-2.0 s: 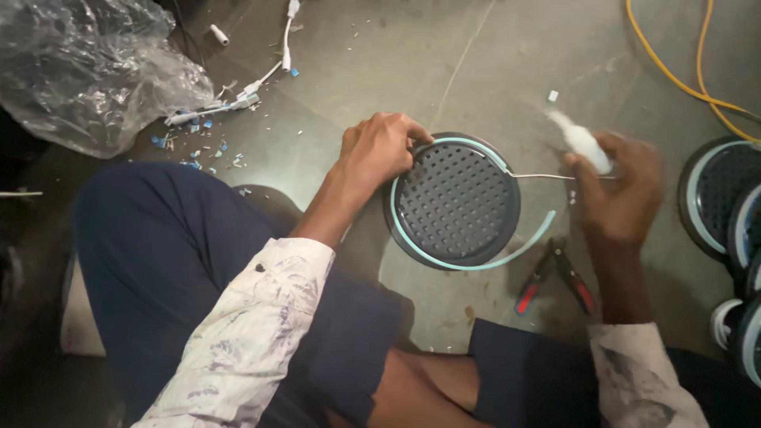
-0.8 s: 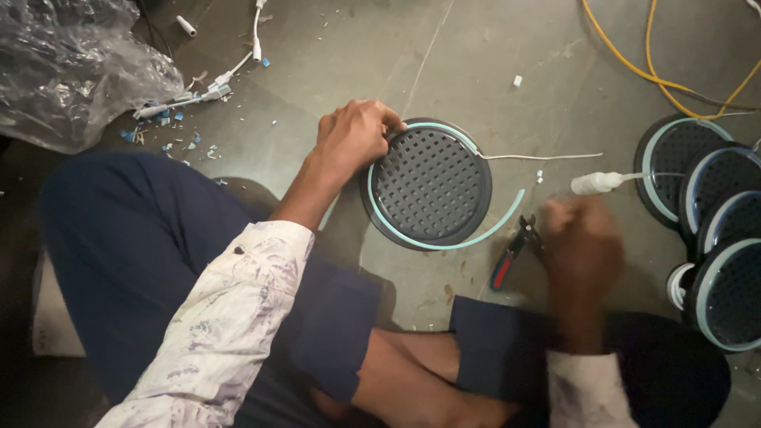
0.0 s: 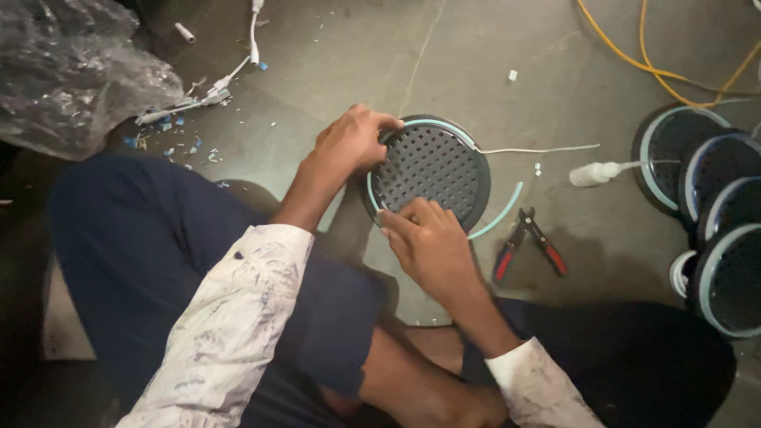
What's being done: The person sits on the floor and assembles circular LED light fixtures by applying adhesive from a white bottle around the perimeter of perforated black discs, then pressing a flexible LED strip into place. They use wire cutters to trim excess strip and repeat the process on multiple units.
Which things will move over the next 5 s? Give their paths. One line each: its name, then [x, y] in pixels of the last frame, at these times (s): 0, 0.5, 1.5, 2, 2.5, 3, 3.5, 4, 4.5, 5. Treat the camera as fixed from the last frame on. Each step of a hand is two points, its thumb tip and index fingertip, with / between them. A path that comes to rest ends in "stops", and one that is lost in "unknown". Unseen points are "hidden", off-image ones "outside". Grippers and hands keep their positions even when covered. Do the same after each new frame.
black perforated disc: [426, 177] [433, 179] stops
light blue LED strip: [379, 214] [384, 213] [382, 198] [381, 199] [381, 198] [385, 198] stops
white glue bottle: [594, 174] [594, 174] [594, 174] [594, 174] [594, 174] [609, 178] [604, 117] [504, 134] [486, 127] [486, 131]
left hand: [377, 151]/[399, 125] [372, 161]/[364, 157] [387, 145]/[402, 128] [383, 151]/[401, 128] [380, 172]/[401, 128] [388, 172]/[409, 130] [380, 169]/[404, 131] stops
right hand: [388, 236]/[382, 217] [480, 188]/[494, 183] [412, 238]/[389, 210] [408, 239]/[385, 210] [398, 241]/[394, 203] [593, 195]/[622, 184] [578, 138]/[592, 124] [498, 149]/[503, 128] [490, 144]/[485, 127] [490, 148]/[483, 127]

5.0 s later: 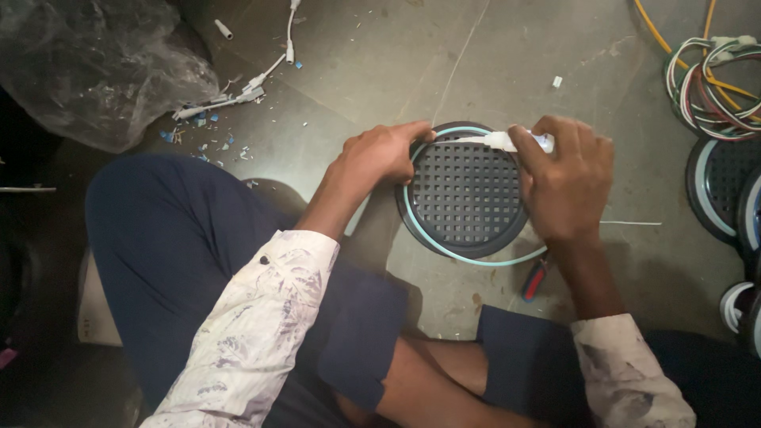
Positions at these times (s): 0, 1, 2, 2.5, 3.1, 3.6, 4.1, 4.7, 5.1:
black perforated disc: [463, 190] [465, 187] [465, 185] [486, 176] stops
light blue LED strip: [408, 209] [409, 205] [408, 200] [426, 169] [427, 169] [419, 168] [419, 168] [421, 171] [444, 132]
white glue bottle: [518, 141] [566, 166] [551, 165] [591, 168] [583, 169] [578, 165] [572, 164] [568, 161] [571, 185]
left hand: [406, 175]/[429, 136] [406, 176]/[430, 133] [405, 168]/[416, 135] [448, 119]/[456, 109] [451, 120]/[466, 107] [389, 114]/[385, 79] [381, 124]/[374, 95] [426, 159]/[406, 158] [433, 131]/[433, 124]
right hand: [521, 157]/[514, 136] [552, 168]/[567, 157] [536, 168]/[556, 157] [568, 172]/[588, 166] [563, 173]/[585, 168] [557, 169]/[578, 163] [553, 166]/[580, 158] [548, 164]/[572, 153] [552, 189]/[577, 183]

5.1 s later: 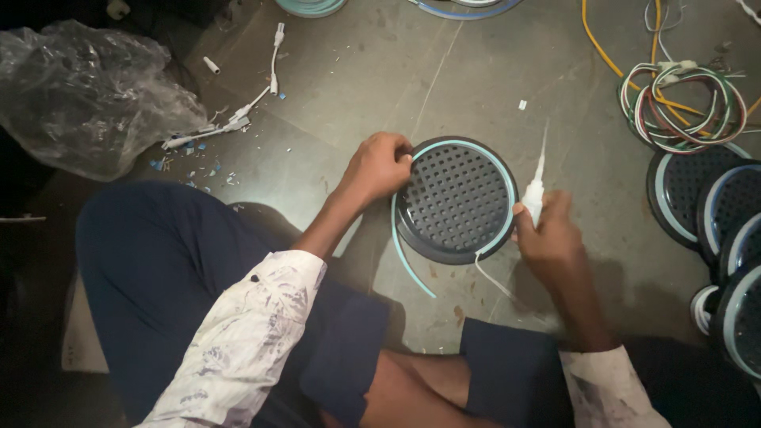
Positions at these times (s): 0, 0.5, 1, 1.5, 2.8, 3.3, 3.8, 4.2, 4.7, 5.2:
light blue LED strip: [419, 157] [432, 153] [435, 152] [433, 152] [435, 152] [435, 150] [435, 149] [438, 150] [470, 149] [470, 151]
white glue bottle: [533, 201] [542, 201] [545, 176] [534, 165] [538, 160] [556, 167] [544, 172] [532, 181] [539, 192] [542, 182]
left hand: [408, 157]/[408, 150] [423, 145]/[426, 133] [418, 161]/[443, 144] [423, 155]/[442, 144] [432, 158]/[442, 144] [426, 155]/[444, 142] [425, 161]/[441, 143] [416, 172]/[398, 167] [427, 141]/[438, 134] [417, 154]/[443, 140]
right hand: [521, 206]/[543, 199] [527, 205]/[554, 197] [536, 187]/[547, 174] [534, 177]/[541, 155] [544, 174]/[549, 155] [546, 177]/[557, 159] [532, 180]/[543, 168] [523, 188]/[537, 175] [530, 198]/[547, 188] [533, 188]/[542, 169]

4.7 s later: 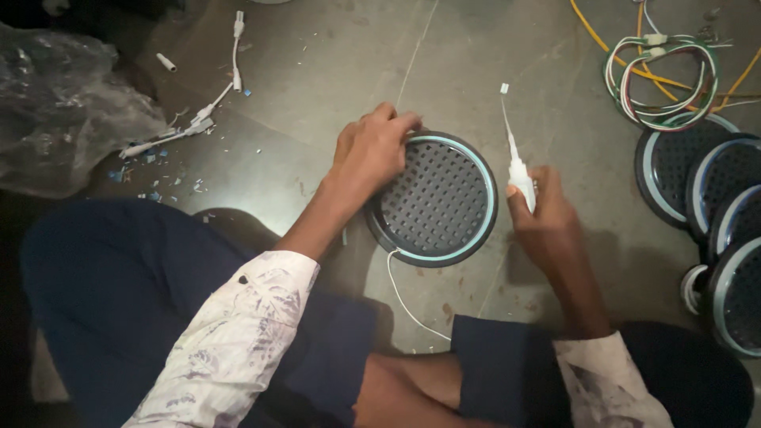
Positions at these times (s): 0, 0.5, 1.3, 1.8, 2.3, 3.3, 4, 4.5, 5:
light blue LED strip: [449, 141] [450, 144] [447, 144] [448, 144] [447, 143] [451, 142] [450, 142] [452, 143] [476, 169]
white glue bottle: [521, 183] [523, 173] [505, 159] [506, 151] [537, 160] [556, 160] stops
left hand: [405, 135]/[416, 127] [395, 149]/[421, 134] [395, 150]/[421, 134] [396, 152]/[422, 132] [397, 149]/[421, 133] [397, 150]/[422, 133] [398, 146]/[422, 134] [399, 149]/[418, 132] [403, 130]/[382, 139]
right hand: [513, 189]/[529, 178] [514, 180]/[522, 160] [509, 171]/[514, 148] [510, 166]/[510, 145] [535, 172]/[541, 152] [548, 166]/[570, 153] [539, 194]/[568, 190] [525, 198]/[540, 186] [480, 215]/[502, 226]

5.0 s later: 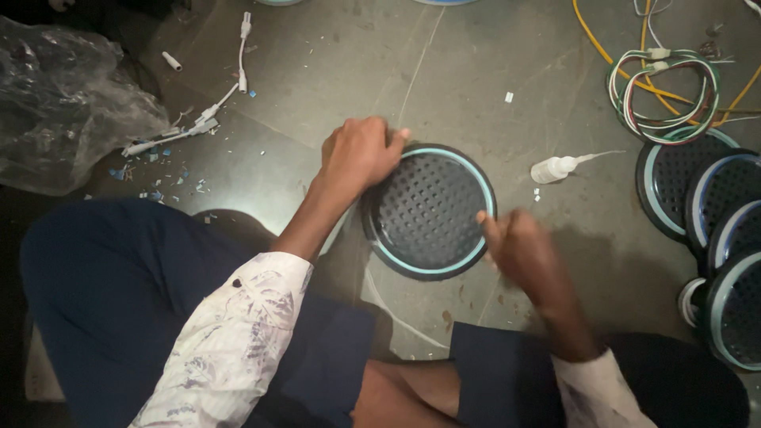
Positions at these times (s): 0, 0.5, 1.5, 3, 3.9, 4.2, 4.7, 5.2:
black perforated disc: [429, 212] [409, 209] [410, 216] stops
light blue LED strip: [476, 174] [468, 204] [471, 213] stops
white glue bottle: [553, 169] [553, 169] [553, 169] [536, 167] [516, 198] [517, 199] [530, 194] [546, 171]
left hand: [404, 134]/[382, 142] [403, 147]/[388, 127] [399, 167]/[422, 151] stops
right hand: [478, 219]/[499, 230] [465, 212]/[479, 212] [472, 192]/[463, 176] [529, 183]/[535, 154] [510, 207]/[517, 186] [511, 208]/[518, 186] [521, 202]/[531, 182] [542, 180]/[551, 162]

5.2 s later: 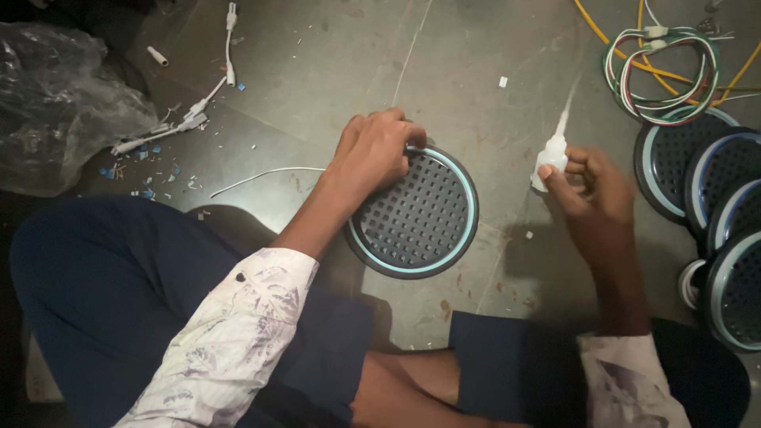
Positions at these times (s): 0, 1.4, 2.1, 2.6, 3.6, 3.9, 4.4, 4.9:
light blue LED strip: [472, 207] [471, 207] [473, 207] [482, 235] [481, 242] stops
left hand: [398, 156]/[420, 146] [416, 180]/[422, 146] [405, 169]/[396, 134] [432, 139]/[424, 131] [400, 141]/[394, 133] [393, 143]/[385, 135] [387, 160]/[383, 147] [386, 152]/[381, 140]
right hand: [547, 171]/[556, 152] [469, 189]/[464, 169] [459, 198]/[461, 167] [454, 225]/[484, 192] [456, 228]/[490, 198] [457, 227]/[490, 198] [457, 225]/[491, 196] [461, 220]/[496, 193]

